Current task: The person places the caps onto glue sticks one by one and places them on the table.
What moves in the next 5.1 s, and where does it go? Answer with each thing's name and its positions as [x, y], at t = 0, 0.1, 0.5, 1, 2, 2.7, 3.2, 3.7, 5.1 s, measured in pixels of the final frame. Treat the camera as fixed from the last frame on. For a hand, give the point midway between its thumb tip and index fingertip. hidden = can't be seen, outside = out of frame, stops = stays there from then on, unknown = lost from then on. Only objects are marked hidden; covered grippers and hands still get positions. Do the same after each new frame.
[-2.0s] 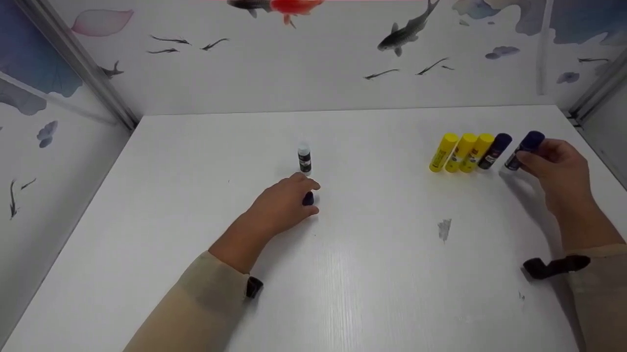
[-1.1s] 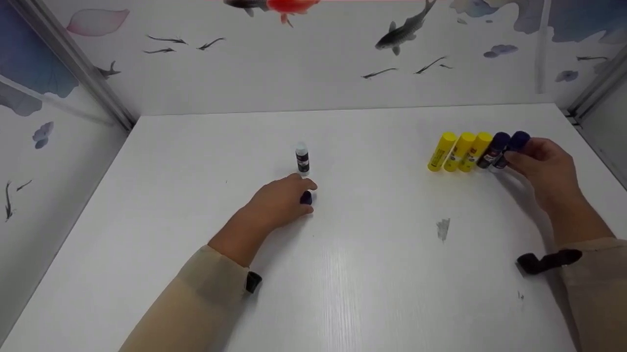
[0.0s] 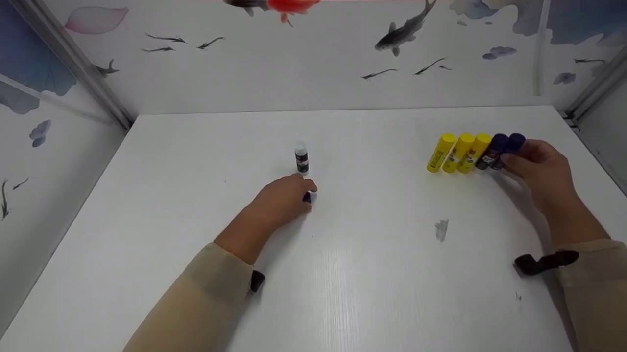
dark blue glue stick cap: [307, 198] [307, 198] [307, 198] [306, 198] [306, 198] [305, 200] [311, 204] [319, 207] [322, 209]
left hand: [318, 201] [317, 201] [316, 202] [316, 202] [315, 203] [315, 203] [320, 208] [329, 211] [332, 212]
right hand: [504, 152] [504, 152] [503, 153] [504, 154] [505, 153] [522, 147] [530, 145] [526, 139] [471, 151]

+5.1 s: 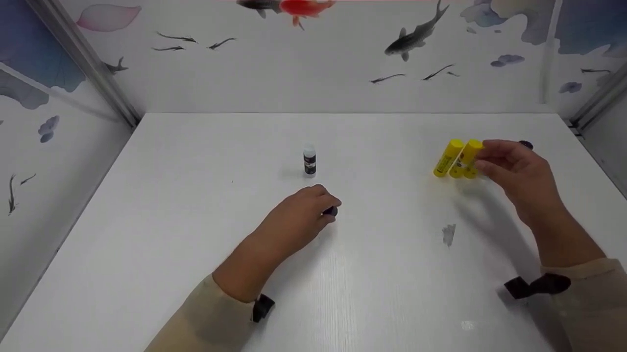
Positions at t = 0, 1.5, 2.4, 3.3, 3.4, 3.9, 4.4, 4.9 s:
dark blue glue stick cap: [331, 211] [316, 210] [312, 215] [306, 218] [304, 219] [298, 221] [295, 223] [292, 224]
left hand: [340, 215] [326, 214] [320, 219] [313, 222] [312, 222] [306, 224] [302, 228] [300, 227]
right hand: [479, 157] [385, 160] [352, 161] [330, 160] [327, 159] [320, 158] [312, 160] [310, 162]

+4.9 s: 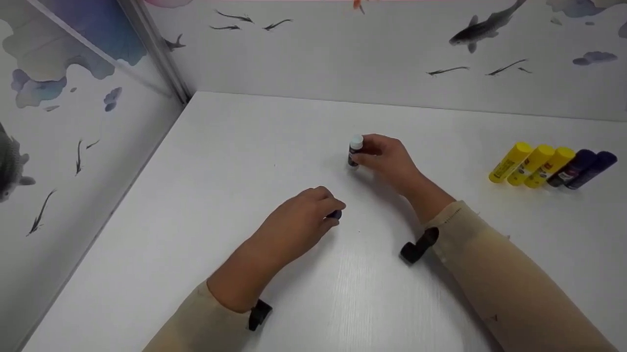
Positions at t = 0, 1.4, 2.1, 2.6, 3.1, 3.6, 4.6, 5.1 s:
dark glue stick body with white tip: [355, 153] [388, 166] [419, 175] [436, 186] [446, 198] [447, 204] [446, 210] [447, 210]
dark blue glue stick cap: [335, 214] [351, 212] [369, 212] [381, 212] [393, 209] [392, 207] [397, 200] [399, 202]
left hand: [343, 219] [358, 216] [378, 217] [389, 217] [403, 216] [402, 213] [407, 207] [410, 210]
right hand: [356, 153] [388, 165] [418, 175] [434, 186] [445, 196] [444, 201] [441, 213] [439, 214]

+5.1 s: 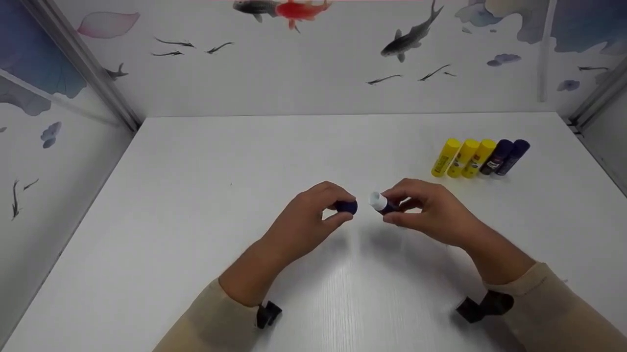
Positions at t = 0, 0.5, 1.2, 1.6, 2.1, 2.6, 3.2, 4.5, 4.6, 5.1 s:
dark glue stick body with white tip: [390, 208] [386, 214] [385, 221] [387, 221] [390, 220] [394, 219] [394, 220] [394, 224] stops
dark blue glue stick cap: [347, 206] [351, 209] [357, 213] [358, 216] [358, 217] [361, 217] [362, 219] [365, 224] stops
left hand: [357, 212] [361, 216] [367, 220] [368, 223] [368, 222] [369, 224] [370, 226] [374, 230] stops
right hand: [384, 212] [381, 219] [377, 225] [377, 224] [381, 225] [384, 224] [385, 227] stops

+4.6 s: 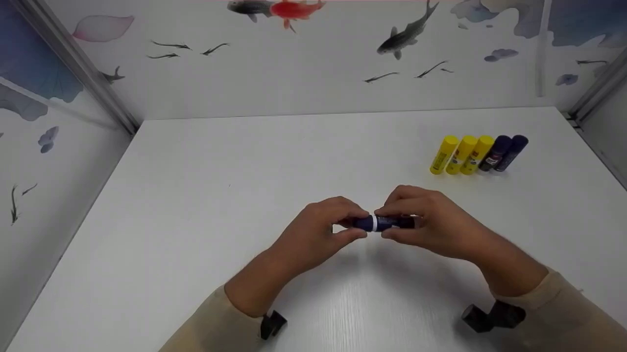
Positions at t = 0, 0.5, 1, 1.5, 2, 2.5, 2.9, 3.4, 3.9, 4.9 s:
dark glue stick body with white tip: [392, 223] [392, 224] [393, 226] [394, 227] [395, 227] [395, 229] [399, 230] [418, 224] [449, 215] [522, 176]
dark blue glue stick cap: [363, 223] [364, 224] [366, 225] [368, 227] [368, 226] [369, 228] [372, 228] [390, 223] [429, 207] [532, 153]
left hand: [372, 229] [373, 228] [374, 229] [377, 230] [378, 230] [379, 232] [382, 233] [379, 228] [389, 222] [420, 225]
right hand: [383, 228] [383, 229] [382, 231] [384, 233] [384, 233] [384, 234] [389, 235] [405, 231] [437, 218] [521, 169]

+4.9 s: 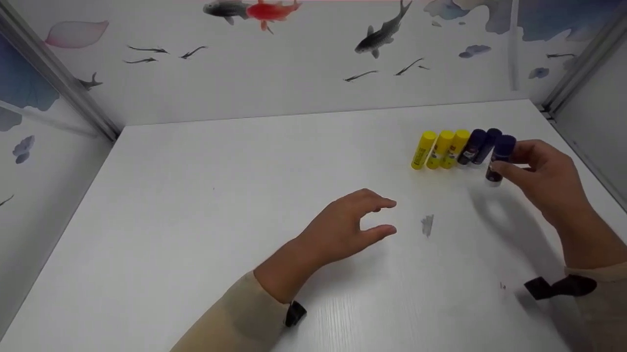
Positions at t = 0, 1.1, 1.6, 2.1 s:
dark glue stick body with white tip: [497, 168] [504, 152] [499, 151] [497, 152]
dark blue glue stick cap: [505, 146] [518, 138] [511, 137] [507, 137]
left hand: [399, 219] [414, 223] [419, 228] [423, 228]
right hand: [495, 161] [505, 150] [500, 149] [496, 149]

